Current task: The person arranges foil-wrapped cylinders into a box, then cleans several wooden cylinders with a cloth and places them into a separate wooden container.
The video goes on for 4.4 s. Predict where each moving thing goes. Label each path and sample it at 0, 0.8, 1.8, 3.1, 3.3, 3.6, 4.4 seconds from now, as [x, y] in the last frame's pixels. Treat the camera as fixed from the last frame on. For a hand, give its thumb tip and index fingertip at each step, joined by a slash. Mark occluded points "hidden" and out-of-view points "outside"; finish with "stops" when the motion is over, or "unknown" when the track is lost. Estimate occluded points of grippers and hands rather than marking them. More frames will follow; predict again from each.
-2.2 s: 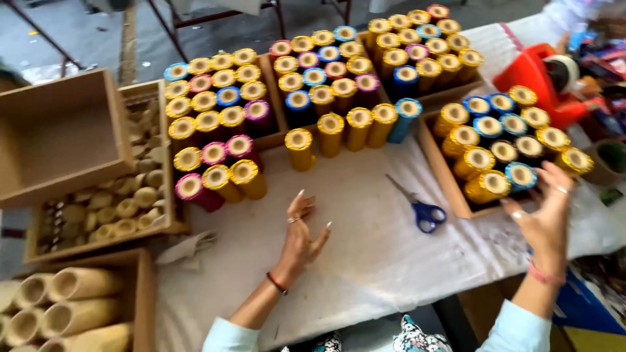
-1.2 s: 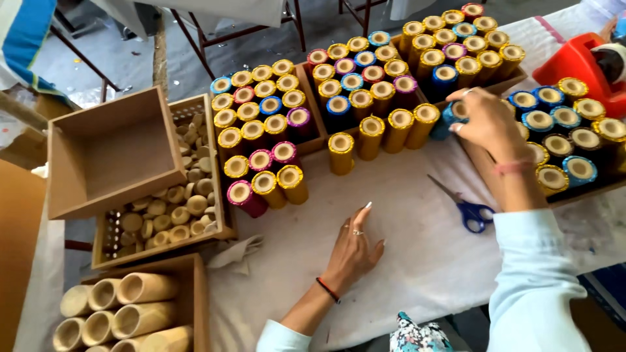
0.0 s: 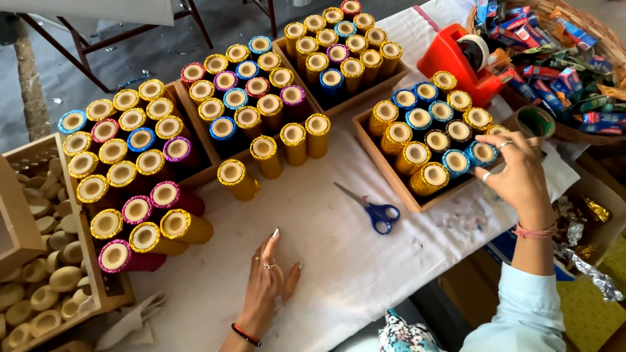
light blue foil-wrapped cylinder: [479, 156] [476, 155] [478, 153] [435, 141] [333, 113] [193, 70] [163, 71]
wooden box of gold and blue cylinders: [430, 147] [430, 147] [439, 141] [377, 109] [281, 93] [161, 63] [146, 67]
left hand: [297, 262]/[274, 237] [298, 267]/[276, 238] [395, 194]/[376, 174] [321, 179]/[276, 139] [201, 149]/[197, 128] [27, 113]/[49, 86] [31, 87]/[67, 77]
right hand: [478, 172]/[479, 138] [470, 178]/[479, 135] [506, 157]/[499, 146] [470, 167]/[470, 147] [382, 136]/[381, 111] [258, 82]/[257, 65] [216, 81]/[221, 69]

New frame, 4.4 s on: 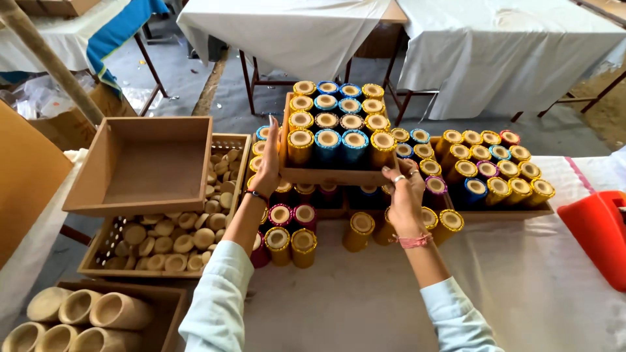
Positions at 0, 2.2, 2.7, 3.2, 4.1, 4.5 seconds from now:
light blue foil-wrapped cylinder: [353, 147] [360, 176] stops
wooden box of gold and blue cylinders: [337, 137] [344, 170] stops
gold foil-wrapped cylinder: [359, 231] [359, 231] [359, 231] [359, 231] [359, 231] [358, 249]
gold foil-wrapped cylinder: [446, 226] [446, 226] [446, 226] [446, 226] [446, 226] [448, 250]
right hand: [389, 169]/[395, 162] outside/[425, 344] [429, 350]/[424, 340] [451, 331]/[446, 320] [432, 268]/[478, 246] [433, 266]/[465, 243]

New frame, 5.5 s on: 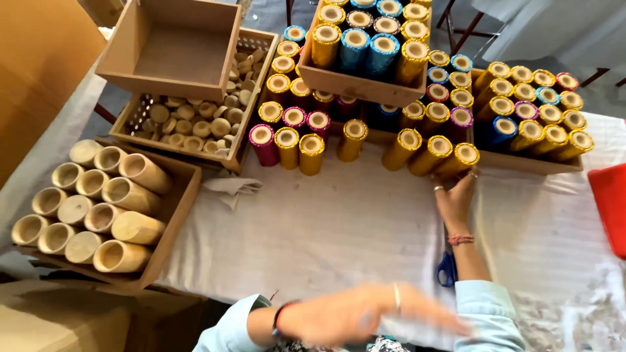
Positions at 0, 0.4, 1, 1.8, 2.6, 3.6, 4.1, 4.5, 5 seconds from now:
shallow brown wooden box: [174, 47] [174, 47] [174, 47] [177, 37] [298, 232] [349, 259] [366, 239] stops
blue-handled scissors: [446, 264] [446, 264] [446, 264] [445, 247] [452, 282] [439, 265] stops
right hand: [432, 174]/[462, 158] [433, 174]/[456, 161] [428, 175]/[452, 160] [418, 267]/[434, 249] [446, 286]/[457, 279] [404, 273]/[416, 260] [420, 258]/[431, 247] [423, 186]/[441, 163] [394, 157]/[407, 133]

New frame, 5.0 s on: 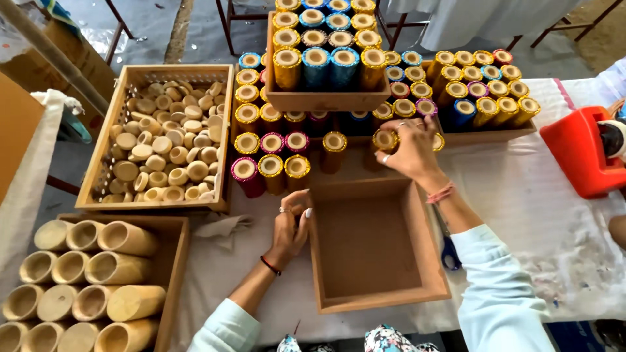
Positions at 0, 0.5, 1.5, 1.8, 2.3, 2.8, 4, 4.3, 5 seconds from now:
gold foil-wrapped cylinder: [333, 152] [333, 152] [333, 152] [363, 150] [388, 220] [369, 196] [349, 195] stops
gold foil-wrapped cylinder: [382, 149] [336, 201] [327, 199] stops
gold foil-wrapped cylinder: [403, 147] [403, 147] [403, 147] [403, 147] [403, 147] [403, 147] [403, 147] [403, 147] [406, 162]
left hand: [309, 210]/[302, 192] [306, 209]/[302, 190] [308, 210]/[304, 192] [299, 208]/[296, 197] [369, 253]/[372, 213] [290, 194]/[300, 198] [301, 199]/[302, 210] [292, 194]/[294, 208] [294, 196]/[297, 209]
right hand: [377, 154]/[384, 129] [341, 217]/[334, 167] [334, 158]/[330, 130] [376, 153]/[382, 110] [416, 234]/[403, 182] [376, 212]/[371, 171] [354, 207]/[338, 168] [358, 123]/[355, 95] [410, 170]/[420, 126]

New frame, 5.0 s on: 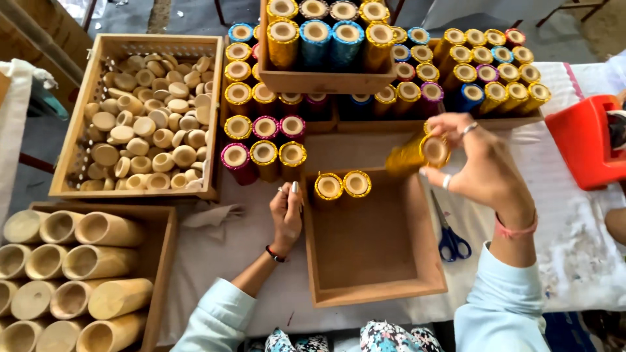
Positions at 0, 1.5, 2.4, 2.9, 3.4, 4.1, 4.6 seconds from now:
gold foil-wrapped cylinder: [355, 188] [355, 188] [359, 189] [371, 232] [368, 238] stops
gold foil-wrapped cylinder: [419, 155] [382, 187] [386, 185] [386, 185] [386, 185] [401, 184] [395, 185]
pink foil-wrapped cylinder: [292, 130] [292, 130] [292, 130] [292, 130] [318, 121] [369, 186] [369, 187]
left hand: [295, 188]/[299, 201] [296, 188]/[299, 201] [300, 193]/[301, 200] [303, 139]/[292, 118] [323, 139]/[308, 117] [371, 203]/[371, 153] [377, 207]/[368, 149]
right hand: [424, 165]/[439, 118] [382, 204]/[376, 167] [360, 203]/[354, 156] [377, 250]/[365, 216] [394, 199]/[400, 155] [403, 201]/[409, 163] [394, 202]/[402, 163]

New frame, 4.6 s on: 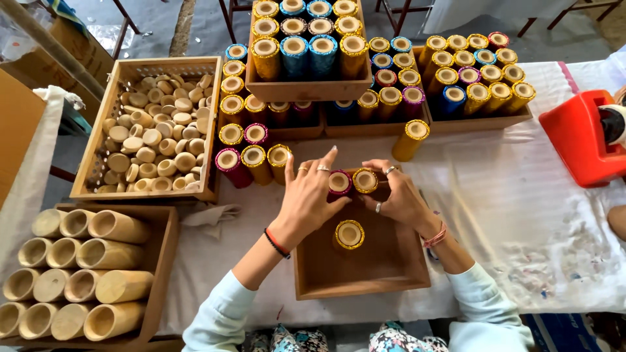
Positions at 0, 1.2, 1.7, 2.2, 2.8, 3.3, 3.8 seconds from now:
gold foil-wrapped cylinder: [347, 237] [347, 237] [347, 237] [347, 237] [341, 235] [332, 233] [339, 217]
gold foil-wrapped cylinder: [411, 140] [411, 140] [394, 166] [384, 180] [375, 181] stops
left hand: [344, 204]/[331, 149] [279, 182]/[278, 177] [281, 181]/[278, 174] [283, 182]/[280, 176] stops
right hand: [361, 200]/[366, 162] [400, 146]/[423, 111] [389, 178]/[397, 147] [380, 196]/[385, 163] [335, 251]/[327, 214] [323, 251]/[317, 217] [331, 235]/[343, 197]

